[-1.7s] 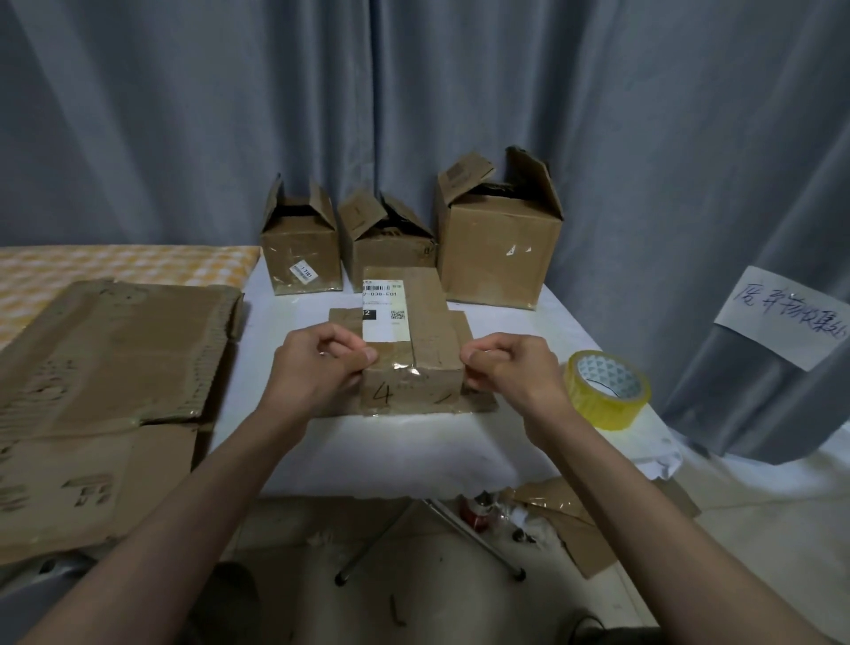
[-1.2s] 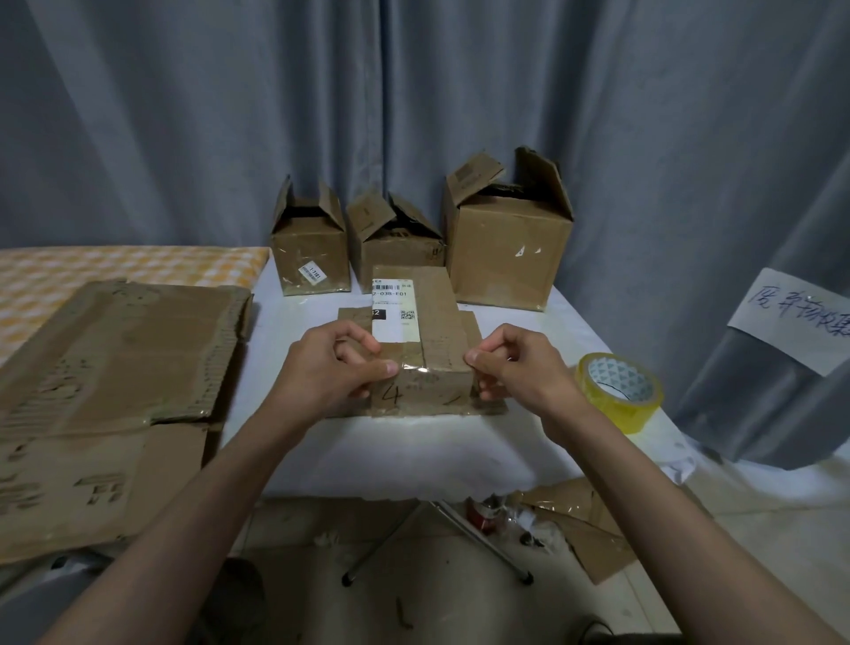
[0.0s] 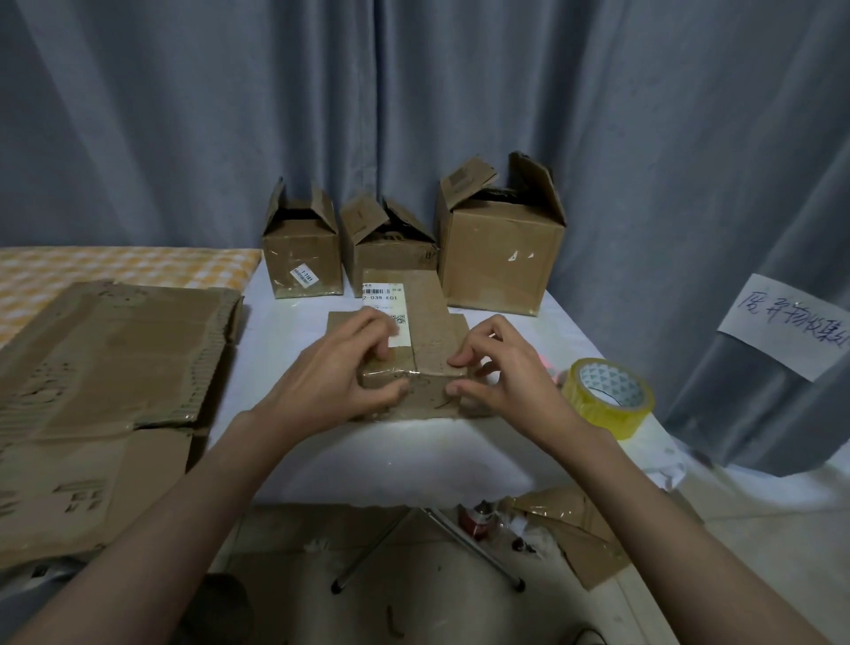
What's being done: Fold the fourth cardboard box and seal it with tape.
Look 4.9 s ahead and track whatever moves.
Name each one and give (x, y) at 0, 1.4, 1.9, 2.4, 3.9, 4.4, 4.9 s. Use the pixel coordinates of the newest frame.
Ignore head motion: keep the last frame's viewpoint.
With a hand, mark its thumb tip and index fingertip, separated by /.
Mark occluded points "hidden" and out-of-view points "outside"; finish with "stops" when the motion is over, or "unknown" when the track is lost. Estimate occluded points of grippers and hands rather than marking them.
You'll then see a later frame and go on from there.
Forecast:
small cardboard box with white shipping label: (409, 350) (388, 362) (403, 387) (405, 386) (403, 331) (408, 337) (407, 338)
left hand: (409, 381)/(395, 356) (348, 300)/(326, 281) (345, 325)/(326, 328) (399, 351)/(399, 310) (357, 338)/(324, 308) (332, 310)/(329, 346) (350, 320)/(337, 276)
right hand: (448, 387)/(455, 366) (463, 337)/(484, 348) (480, 335)/(474, 335) (459, 335)/(472, 309) (487, 352)/(491, 339) (490, 316)/(495, 346) (486, 324)/(498, 337)

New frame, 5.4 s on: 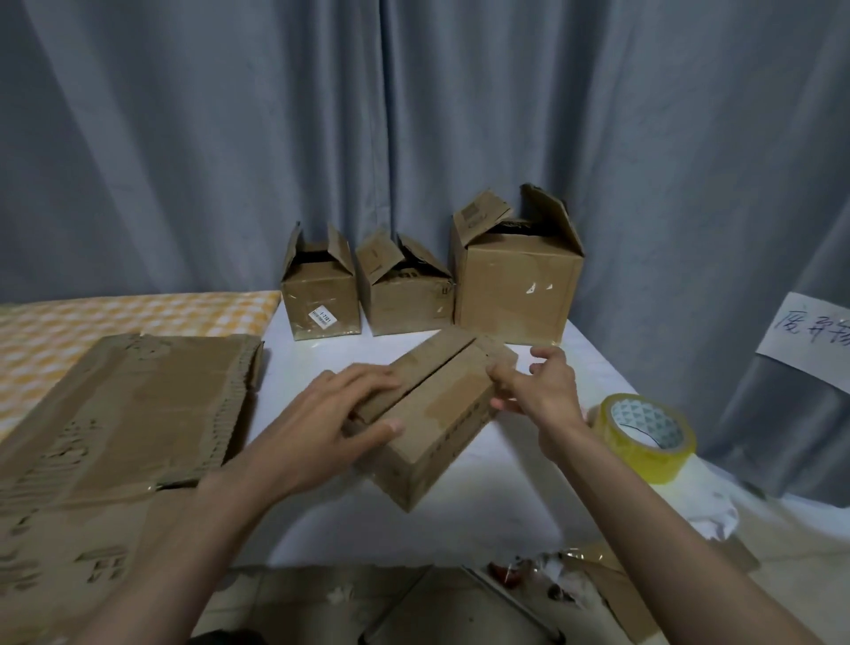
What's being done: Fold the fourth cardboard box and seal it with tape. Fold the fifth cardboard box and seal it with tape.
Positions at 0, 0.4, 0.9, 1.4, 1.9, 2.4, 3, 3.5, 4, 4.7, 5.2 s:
small cardboard box with white shipping label: (428, 410) (457, 403) (501, 372) (497, 371) (507, 362) stops
worn cardboard box with torn flaps: (113, 472) (113, 472) (113, 472) (113, 472) (113, 472) (98, 483) (46, 481) (278, 370) (323, 387) (301, 419) (313, 431)
left hand: (405, 422)/(408, 372) (453, 429)/(439, 369) (498, 382)/(486, 344) (469, 377)/(453, 329) (155, 406)/(142, 413) (195, 443)/(122, 453) (120, 381)/(98, 408) (181, 303)/(190, 274) (249, 304)/(254, 323) (223, 410)/(226, 417) (234, 400)/(228, 400)
right hand: (491, 363)/(525, 349) (492, 388)/(495, 366) (525, 372)/(529, 344) (539, 349)/(535, 367) (304, 401)/(294, 389) (239, 420)/(235, 415) (193, 432)/(179, 436) (374, 289)/(366, 296) (409, 325)/(409, 329) (383, 330)/(390, 342) (394, 345)/(395, 353)

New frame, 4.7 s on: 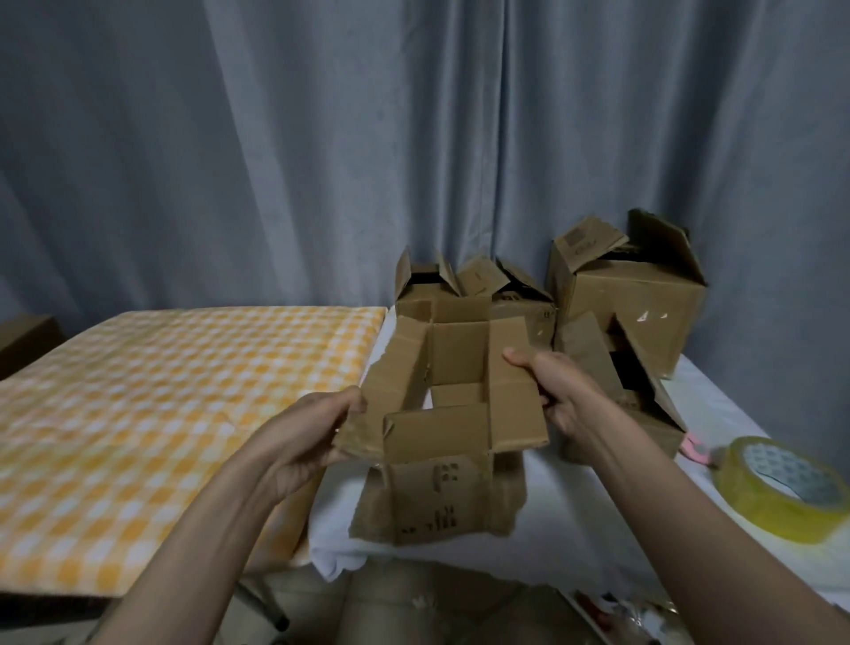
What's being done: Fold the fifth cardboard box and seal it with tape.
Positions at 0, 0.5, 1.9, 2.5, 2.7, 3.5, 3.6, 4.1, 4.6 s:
worn cardboard box with torn flaps: (442, 426) (456, 436) (458, 432) (469, 430) (472, 434) (475, 439) stops
left hand: (370, 411)/(376, 417) (378, 404)/(372, 402) (430, 410)/(377, 347) (480, 403)/(447, 331) (497, 423)/(462, 353) (496, 445)/(468, 375) (512, 467)/(479, 383) (489, 456)/(494, 370) (499, 455)/(500, 382)
right hand: (500, 350)/(504, 362) (512, 365)/(512, 373) (484, 346)/(460, 309) (498, 326)/(474, 314) (530, 318)/(523, 299) (460, 363)/(460, 338) (461, 365)/(455, 339) (487, 355)/(465, 340) (733, 406)/(743, 407)

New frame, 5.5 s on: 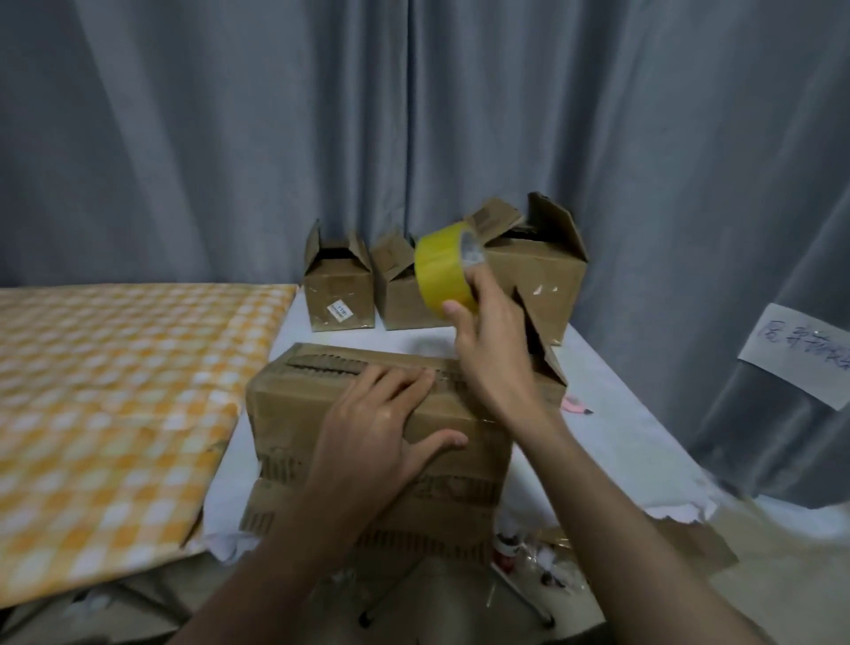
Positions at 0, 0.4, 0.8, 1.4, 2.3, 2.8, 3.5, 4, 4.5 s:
yellow tape roll: (449, 269) (388, 305) (368, 317) (372, 316) (373, 329) (333, 350) (316, 349) (319, 348) (350, 358)
left hand: (466, 433)/(430, 377) (345, 310)/(352, 308) (355, 314)/(354, 279) (367, 330)/(359, 306) (275, 288)/(251, 279) (265, 354)/(247, 348) (266, 373)/(255, 379) (284, 364)/(297, 333) (320, 428)/(305, 345)
right hand: (451, 301)/(453, 286) (406, 334)/(401, 322) (396, 349)/(384, 330) (388, 351)/(379, 334) (395, 321)/(411, 303) (367, 367)/(372, 330) (356, 379)/(357, 324) (362, 388)/(372, 347) (384, 364)/(368, 325)

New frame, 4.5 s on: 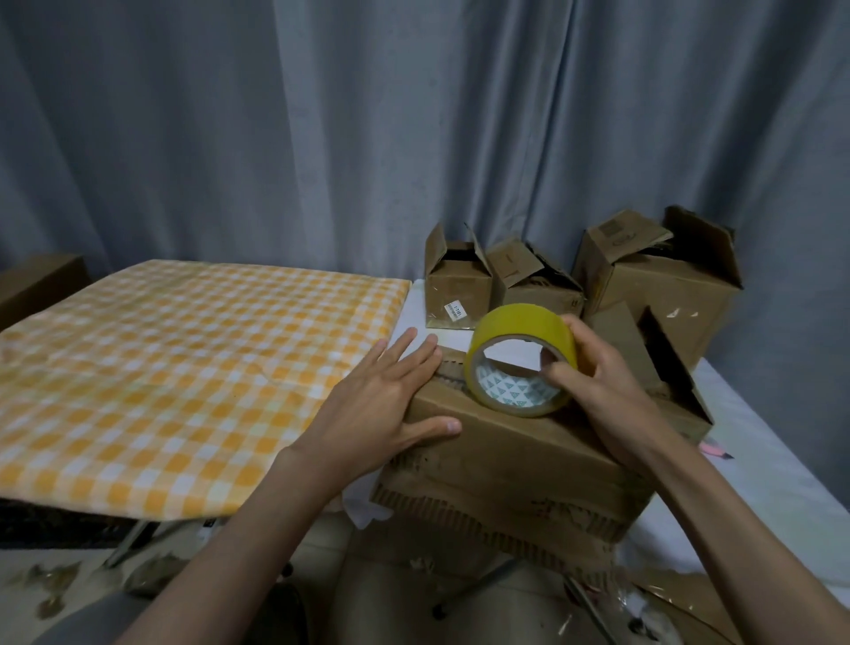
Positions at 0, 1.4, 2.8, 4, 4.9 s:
worn cardboard box with torn flaps: (511, 463) (522, 456) (520, 452) (460, 427) (467, 427)
yellow tape roll: (519, 359) (624, 375) (734, 446) (643, 443) (642, 459)
left hand: (461, 420)/(445, 340) (497, 422)/(500, 350) (562, 434)/(537, 356) (613, 463)/(572, 360) (615, 461)/(574, 361)
right hand: (532, 369)/(523, 330) (641, 399)/(643, 376) (751, 432)/(701, 386) (644, 420)/(632, 402) (748, 430)/(724, 422)

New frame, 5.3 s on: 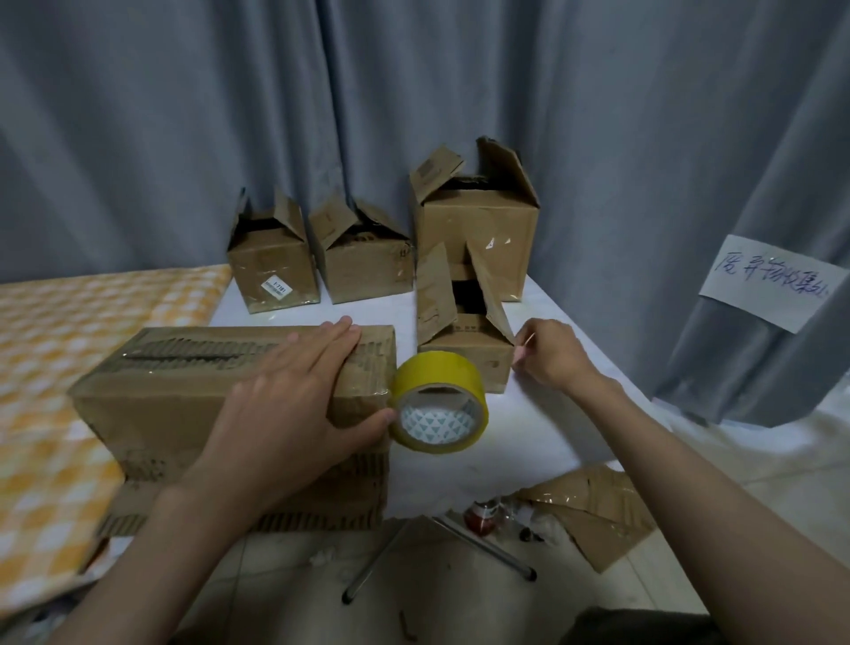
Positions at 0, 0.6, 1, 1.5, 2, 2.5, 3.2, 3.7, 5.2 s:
yellow tape roll: (438, 402) (438, 405) (436, 404) (440, 426) (440, 426) (441, 423) (440, 425) (441, 425) (462, 400)
small pink box cutter: (519, 352) (474, 298) (445, 331) (461, 345) (433, 356) (430, 360) (536, 379) (529, 405) hidden
left hand: (398, 412)/(356, 319) (428, 418)/(349, 335) (421, 424)/(353, 333) (421, 426)/(357, 342) (417, 422)/(356, 345) (417, 420)/(357, 344) (417, 422)/(359, 344) (416, 425)/(357, 346) (440, 349)/(429, 329)
right hand: (520, 352)/(520, 353) (473, 296)/(475, 291) (443, 325)/(447, 321) (457, 340)/(459, 332) (440, 359)/(427, 348) (435, 367)/(425, 354) (541, 386)/(533, 366) (486, 347)/(486, 358) (465, 364)/(456, 355)

